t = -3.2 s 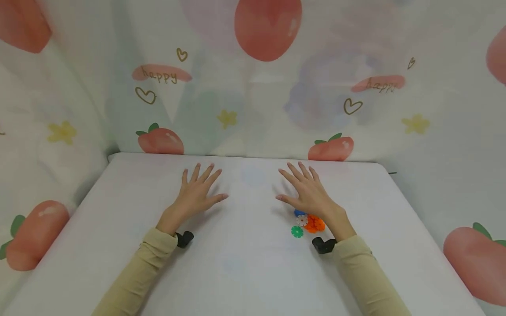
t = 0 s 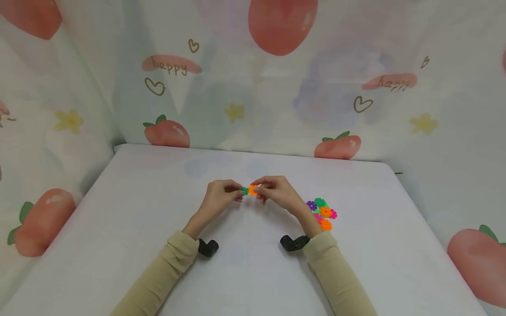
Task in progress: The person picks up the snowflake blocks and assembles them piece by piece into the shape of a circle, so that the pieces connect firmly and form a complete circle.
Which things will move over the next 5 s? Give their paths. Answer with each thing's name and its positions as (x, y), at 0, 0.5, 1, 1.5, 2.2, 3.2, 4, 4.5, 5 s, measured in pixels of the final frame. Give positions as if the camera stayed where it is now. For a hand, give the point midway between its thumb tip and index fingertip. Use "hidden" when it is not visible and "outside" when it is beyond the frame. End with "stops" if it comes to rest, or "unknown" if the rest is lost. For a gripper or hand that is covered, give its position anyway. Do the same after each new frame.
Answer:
green snowflake block: (244, 190) (243, 193) (242, 206) (239, 204) (243, 204) (243, 208) (245, 211) (252, 214) (249, 212)
orange snowflake block: (253, 190) (250, 192) (249, 199) (241, 196) (245, 195) (247, 200) (248, 201) stops
blue snowflake block: (305, 209) (305, 209) (305, 209) (305, 209) (304, 210) (258, 195) (254, 196) (253, 197) (249, 194)
left hand: (253, 192) (252, 195) (256, 198) (250, 196) (253, 195) (256, 200) (259, 202) (262, 198) (259, 195)
right hand: (263, 188) (259, 190) (258, 193) (291, 196) (313, 206) (269, 194) (264, 195) (263, 195) (293, 195)

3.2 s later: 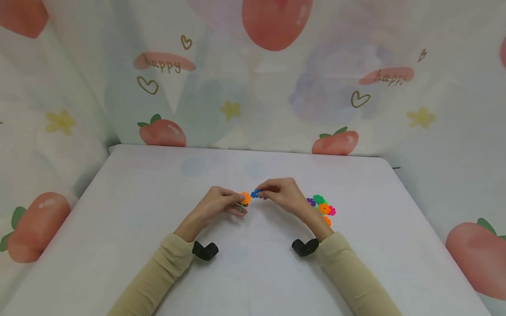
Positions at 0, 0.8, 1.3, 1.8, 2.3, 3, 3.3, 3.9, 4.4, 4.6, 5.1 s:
green snowflake block: (240, 207) (243, 210) (250, 214) (247, 211) (244, 209) (246, 210) (245, 209) (243, 212) (243, 212) (244, 209) (246, 218)
orange snowflake block: (245, 199) (246, 200) (247, 206) (244, 203) (241, 200) (244, 201) (243, 201) (242, 204) (241, 204) (241, 203) (240, 210)
blue snowflake block: (255, 194) (252, 195) (251, 196) (247, 193) (243, 190) (246, 190) (245, 190) hidden hidden hidden (242, 202)
purple snowflake block: (311, 202) (311, 202) (311, 202) (310, 202) (309, 202) (283, 193) (269, 189) (253, 188) (248, 189) (248, 187) (242, 191)
right hand: (267, 193) (262, 194) (260, 194) (291, 193) (317, 202) (290, 193) (276, 186) (260, 184) (254, 185) (256, 182) (252, 189)

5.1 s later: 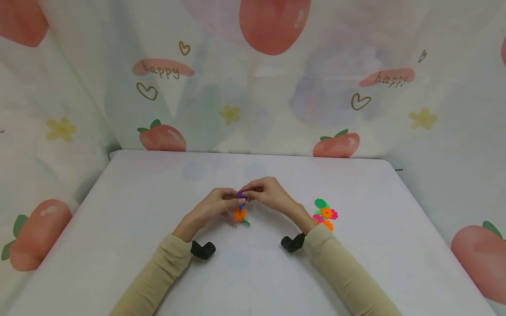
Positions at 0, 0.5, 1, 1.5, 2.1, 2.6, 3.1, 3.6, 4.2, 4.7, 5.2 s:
purple snowflake block: (241, 196) (242, 196) (243, 197) (243, 197) (242, 197) (242, 198) (241, 199) (240, 198) (236, 203) stops
white snowflake block: (306, 221) (306, 221) (306, 221) (304, 220) (279, 201) (255, 193) (248, 194) (245, 191) (240, 195) stops
right hand: (252, 193) (275, 194) (311, 213) (316, 217) (287, 201) (267, 192) (259, 193) (257, 190) (294, 196) (323, 198) (323, 198)

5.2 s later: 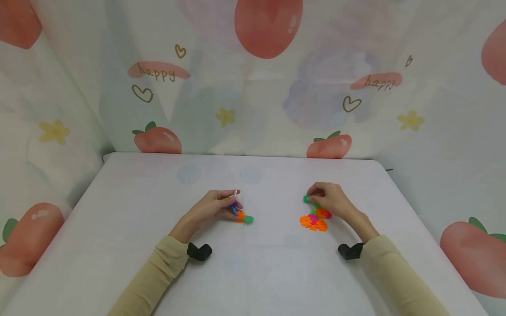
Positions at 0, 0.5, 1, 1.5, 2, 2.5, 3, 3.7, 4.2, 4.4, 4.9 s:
green snowflake block: (308, 199) (281, 195) (257, 190) (240, 189) (239, 191) (238, 192) (233, 190) stops
light green snowflake block: hidden hidden (320, 205) (320, 205) (320, 205) (320, 205) (320, 205) (320, 205) (319, 204) (319, 203) (297, 197)
right hand: (317, 198) (290, 194) (265, 187) (251, 186) (247, 187) (247, 187) (277, 192) (315, 200) (327, 203) (328, 203) (305, 197)

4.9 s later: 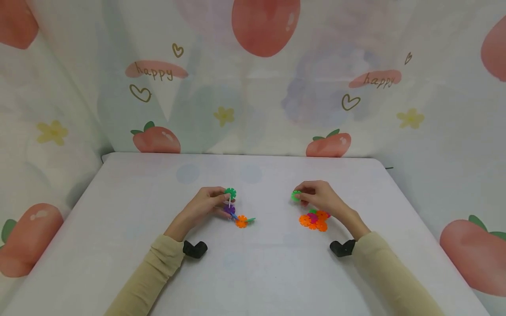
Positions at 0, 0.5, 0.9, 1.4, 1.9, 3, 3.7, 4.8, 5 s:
light green snowflake block: (296, 196) (267, 190) (249, 187) (240, 189) (239, 190) (236, 189) (226, 189) stops
orange snowflake block: (304, 220) (304, 220) (304, 220) (304, 220) (304, 220) (304, 220) (304, 220) (276, 205) (264, 198)
right hand: (304, 196) (276, 189) (260, 187) (251, 188) (251, 190) (249, 189) (301, 202) (286, 202) (273, 197)

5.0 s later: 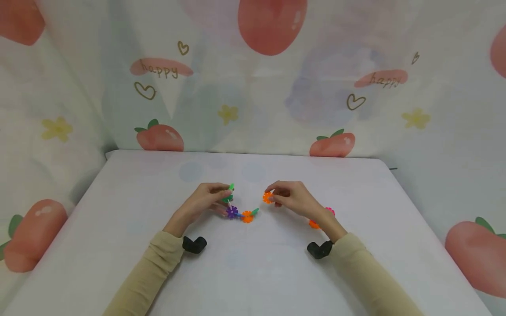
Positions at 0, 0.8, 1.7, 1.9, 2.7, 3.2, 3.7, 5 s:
orange snowflake block: (268, 197) (240, 181) (238, 183) (237, 183) (237, 181) (229, 183) stops
pink snowflake block: (315, 216) (315, 216) (315, 216) (315, 216) (315, 216) (315, 216) (315, 218) (261, 190)
right hand: (277, 196) (250, 179) (248, 181) (247, 180) (248, 178) (288, 191) (322, 215) (270, 190)

